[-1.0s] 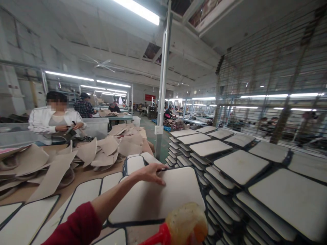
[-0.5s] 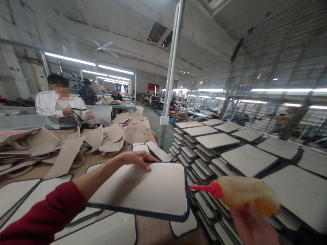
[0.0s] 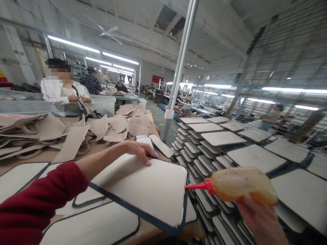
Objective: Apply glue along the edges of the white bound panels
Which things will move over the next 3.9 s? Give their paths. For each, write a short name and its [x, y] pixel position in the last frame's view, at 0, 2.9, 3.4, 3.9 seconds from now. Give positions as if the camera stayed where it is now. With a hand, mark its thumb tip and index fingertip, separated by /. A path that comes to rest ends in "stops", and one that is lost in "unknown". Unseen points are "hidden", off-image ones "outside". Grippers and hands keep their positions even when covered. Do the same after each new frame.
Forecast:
white panel with dark binding: [143, 189] [140, 188] [143, 195] [143, 199]

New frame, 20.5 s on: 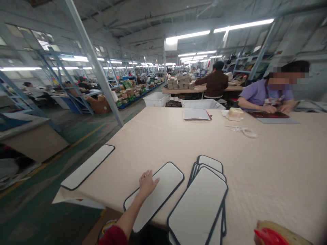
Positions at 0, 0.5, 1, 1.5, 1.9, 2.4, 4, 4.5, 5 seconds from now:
glue squeeze bottle with red nozzle: hidden hidden hidden [119, 147] [114, 152] [121, 153] hidden [137, 157] [139, 159]
white panel with dark binding: [154, 195] [154, 202] [111, 188] [64, 195] [45, 208] [44, 212] [45, 211] [51, 213] [52, 212]
left hand: [154, 182]/[150, 173] [162, 188]/[157, 180] [124, 172]/[133, 167] [80, 179]/[94, 175] [62, 190]/[84, 184] [61, 192]/[84, 184] [64, 177]/[80, 175] [68, 177]/[85, 173] [70, 176]/[84, 174]

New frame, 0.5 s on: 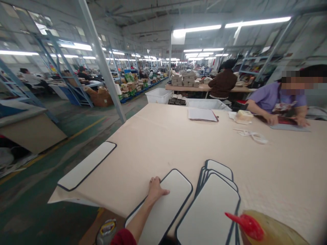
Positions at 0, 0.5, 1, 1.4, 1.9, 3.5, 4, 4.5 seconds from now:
glue squeeze bottle with red nozzle: hidden hidden [132, 156] [127, 164] [136, 166] hidden [152, 167] [154, 169]
white panel with dark binding: [159, 208] [116, 198] [60, 210] [35, 233] [33, 241] [36, 232] [45, 232] [45, 229]
left hand: [168, 193]/[161, 183] [131, 179]/[141, 172] [80, 190]/[97, 184] [59, 210]/[85, 198] [57, 214]/[86, 199] [60, 188]/[81, 183] [66, 186]/[87, 179] [68, 185]/[85, 180]

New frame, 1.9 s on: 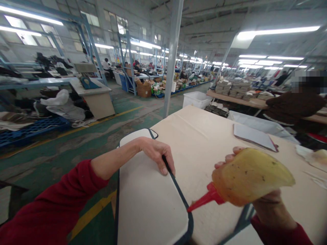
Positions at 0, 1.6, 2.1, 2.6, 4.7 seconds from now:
glue squeeze bottle with red nozzle: [246, 177] hidden [243, 182] [239, 183] [241, 179]
white panel with dark binding: [150, 194] [139, 185] [138, 187] [136, 185] [141, 175]
left hand: [167, 183]/[176, 180] [156, 161]/[160, 161] [155, 160]/[160, 160] [153, 159]/[157, 159] [154, 146]/[156, 149]

